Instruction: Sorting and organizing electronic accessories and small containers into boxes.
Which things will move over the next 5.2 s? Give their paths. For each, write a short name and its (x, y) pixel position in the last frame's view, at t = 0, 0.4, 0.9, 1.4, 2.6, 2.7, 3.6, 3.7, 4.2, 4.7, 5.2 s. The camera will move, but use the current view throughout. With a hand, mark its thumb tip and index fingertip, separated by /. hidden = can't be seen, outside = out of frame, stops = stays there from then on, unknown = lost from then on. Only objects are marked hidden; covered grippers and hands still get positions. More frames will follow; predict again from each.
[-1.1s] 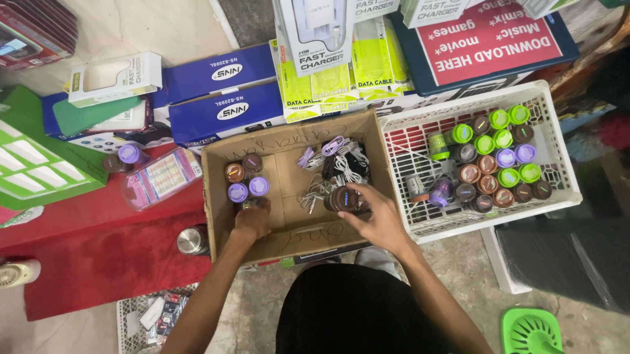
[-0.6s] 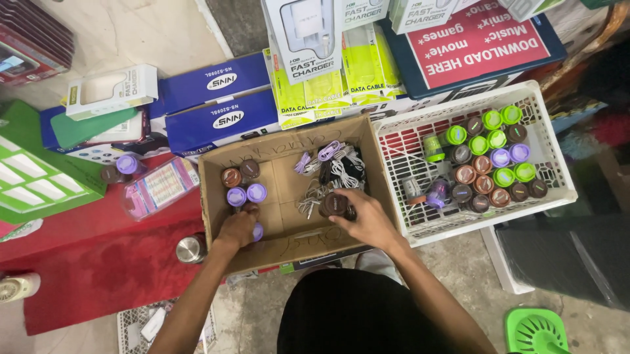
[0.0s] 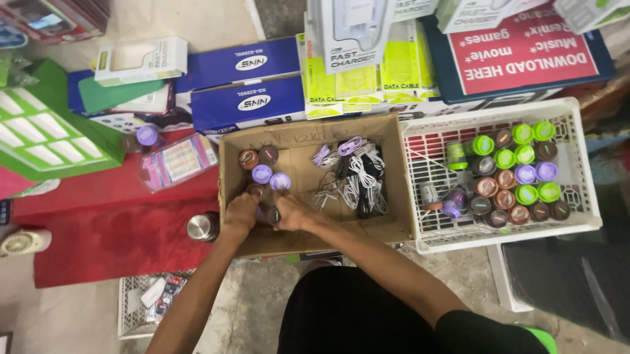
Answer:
purple-lidded small container: (262, 174) (262, 174) (263, 184) (264, 190) hidden hidden (272, 194) stops
purple-lidded small container: (281, 182) (281, 182) (286, 185) (273, 171) stops
purple-lidded small container: (263, 216) (258, 213) (252, 210) stops
clear small jar with label: (428, 194) (428, 194) (428, 194) (428, 194) (428, 194) (422, 196) (359, 223) (357, 222) (349, 217) (341, 191) (359, 223)
orange-brown jar lid: (432, 206) (432, 206) (432, 206) (432, 206) (432, 206) (426, 207) (365, 218) (368, 215) (384, 202) (395, 210) (373, 212)
left hand: (252, 203)/(253, 200) (254, 205)/(248, 196) (278, 194)/(279, 193) (266, 185)/(266, 190) (278, 200)/(275, 189) (283, 203)/(279, 196) (371, 222)/(365, 197) (362, 224)/(357, 205) (377, 226)/(357, 201) (350, 200)/(349, 186) (378, 228)/(376, 212)
right hand: (275, 229)/(278, 199) (276, 224)/(270, 204) (301, 207)/(304, 201) (286, 173)/(286, 179) (353, 158)/(343, 147) (420, 149)/(414, 147) (358, 222)/(365, 194) (359, 219)/(362, 200) (393, 187)/(375, 192) (406, 197)/(394, 197) (379, 210)/(378, 197)

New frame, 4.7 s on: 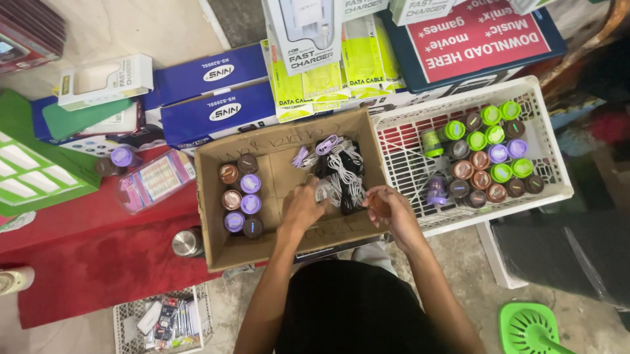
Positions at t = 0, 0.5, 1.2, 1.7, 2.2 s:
clear small jar with label: (323, 192) (343, 222) (339, 228) (295, 215) hidden
orange-brown jar lid: (378, 205) (355, 209) (342, 208) (294, 210) hidden
left hand: (329, 202)/(327, 187) (358, 226)/(356, 211) (326, 210)/(346, 208) (305, 219)/(289, 187) (226, 166)/(219, 158)
right hand: (382, 193)/(371, 194) (355, 209)/(353, 197) (329, 247)/(333, 196) (342, 252)/(348, 193) (436, 203)/(446, 188)

